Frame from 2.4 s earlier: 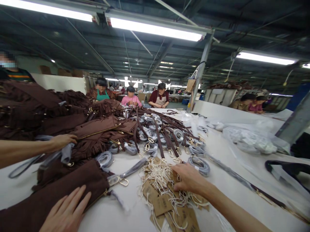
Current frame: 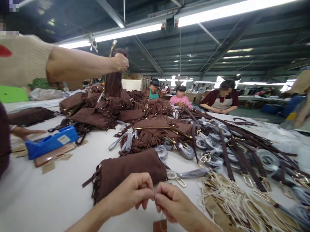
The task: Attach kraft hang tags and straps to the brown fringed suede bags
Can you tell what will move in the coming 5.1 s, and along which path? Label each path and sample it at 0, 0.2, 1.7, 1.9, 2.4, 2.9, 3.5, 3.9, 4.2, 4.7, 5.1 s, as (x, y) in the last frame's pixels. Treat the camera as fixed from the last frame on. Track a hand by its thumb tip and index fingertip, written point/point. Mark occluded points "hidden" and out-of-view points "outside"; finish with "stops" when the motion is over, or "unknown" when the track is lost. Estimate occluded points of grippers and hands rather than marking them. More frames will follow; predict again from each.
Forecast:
kraft hang tag with string: (160, 226) (173, 184) hidden hidden hidden hidden hidden hidden hidden hidden (168, 191)
left hand: (150, 192)/(150, 194) (155, 176)/(159, 180) (163, 181)/(165, 183) (162, 181)/(165, 183) (162, 182)/(165, 184) (162, 182)/(164, 184) (162, 182)/(164, 186) (163, 182)/(165, 189) (163, 185)/(165, 187) (161, 170)/(160, 174) (165, 178)/(164, 182)
right hand: (153, 195)/(157, 203) (174, 166)/(174, 170) (169, 177)/(171, 182) (172, 180)/(171, 185) (172, 183)/(170, 189) (170, 185)/(168, 188) (170, 185)/(167, 188) (170, 186)/(167, 189) (169, 186)/(166, 189) (165, 180)/(164, 181) (167, 173)/(168, 178)

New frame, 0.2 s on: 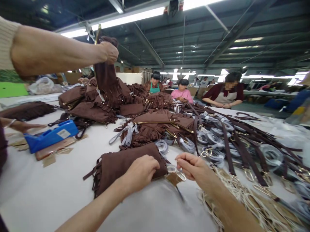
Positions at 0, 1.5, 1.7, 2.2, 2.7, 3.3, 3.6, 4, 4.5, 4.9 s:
kraft hang tag with string: (173, 179) hidden hidden hidden hidden hidden hidden hidden hidden (169, 185)
left hand: (155, 171)/(159, 175) (163, 175)/(165, 177) (162, 175)/(165, 177) (162, 176)/(166, 178) (162, 176)/(165, 178) (162, 176)/(164, 180) (163, 176)/(165, 183) (163, 179)/(165, 180) (161, 165)/(161, 168) (165, 172)/(165, 176)
right hand: (175, 162)/(175, 165) (170, 171)/(171, 176) (172, 174)/(171, 179) (172, 177)/(170, 182) (170, 179)/(168, 181) (170, 179)/(167, 182) (170, 180)/(167, 183) (169, 180)/(167, 182) (166, 175)/(164, 175) (168, 168)/(168, 173)

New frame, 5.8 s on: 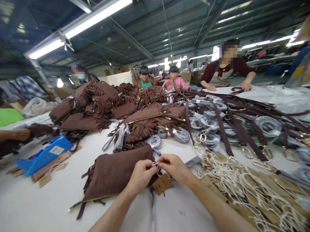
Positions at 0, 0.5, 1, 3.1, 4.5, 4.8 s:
brown fringed suede bag: (118, 171) (118, 171) (118, 171) (28, 193) (4, 204) (4, 204)
brown fringed suede bag: (137, 139) (137, 139) (137, 139) (127, 156) (134, 172) (136, 172)
kraft hang tag with string: (162, 184) (159, 181) (155, 182) (75, 172) hidden hidden
left hand: (157, 169)/(155, 174) (154, 167)/(155, 170) (145, 162)/(143, 164) (56, 193)/(59, 180) (136, 210)/(147, 193) (117, 211)/(131, 197)
right hand: (159, 165)/(157, 166) (162, 165)/(160, 165) (161, 177)/(159, 179) (120, 175)/(114, 178) (134, 231)/outside (159, 200)/(164, 202)

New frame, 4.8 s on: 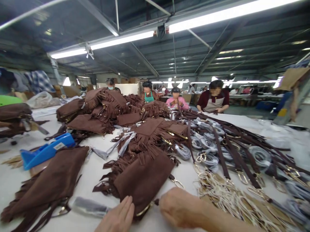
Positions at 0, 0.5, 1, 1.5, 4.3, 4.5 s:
brown fringed suede bag: (143, 179) (136, 180) (138, 169) stops
coiled plastic-wrapped strap: hidden outside outside outside outside (305, 214)
right hand: (163, 211)/(167, 213) (194, 165)/(194, 169) outside outside (307, 225)/outside (282, 188)/(274, 190)

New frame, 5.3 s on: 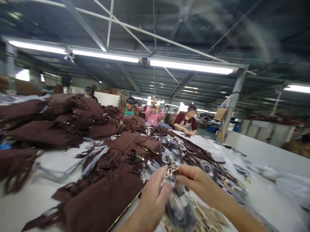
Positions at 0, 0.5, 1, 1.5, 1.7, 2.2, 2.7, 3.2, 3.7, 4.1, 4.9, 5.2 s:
brown fringed suede bag: (99, 200) (99, 200) (99, 200) (99, 200) (99, 200) (99, 200) (99, 200) (99, 200) (99, 200) (99, 200) (112, 204) (108, 210)
coiled plastic-wrapped strap: (178, 205) (111, 223) (120, 226) (122, 230) outside outside outside outside (143, 229) (145, 218) outside outside
left hand: (168, 184)/(168, 169) (120, 186)/(124, 195) (124, 190)/(127, 184) (125, 197)/(133, 184) (126, 193)/(140, 181) (120, 203)/(130, 200) outside outside outside outside (98, 207)/(96, 220) (91, 208)/(90, 219)
right hand: (175, 177)/(178, 185) (124, 190)/(123, 202) (132, 195)/(130, 211) (134, 197)/(130, 206) (140, 181)/(134, 184) (130, 220)/outside outside outside outside outside (127, 223)/(129, 228) (112, 222)/(110, 231)

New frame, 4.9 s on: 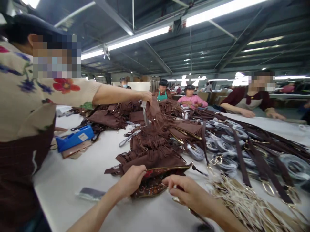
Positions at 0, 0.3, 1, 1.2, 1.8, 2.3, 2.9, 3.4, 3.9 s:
coiled plastic-wrapped strap: (203, 226) (195, 223) (176, 218) (177, 219) (172, 221) (166, 220) (161, 207) (160, 205) (161, 200)
left hand: (145, 172)/(146, 180) (141, 171)/(141, 178) (138, 183)/(145, 177) (139, 182)/(142, 175) (139, 174)/(139, 167) (141, 174)/(140, 168) (139, 173)/(139, 168) (137, 172)/(141, 177) (140, 167)/(141, 173)
right hand: (172, 191)/(174, 195) (157, 186)/(157, 191) (147, 182)/(148, 186) (150, 178)/(152, 182) (150, 181)/(148, 187) (147, 179)/(142, 179) (141, 175)/(139, 177) (142, 173)/(139, 178) (149, 157)/(146, 160)

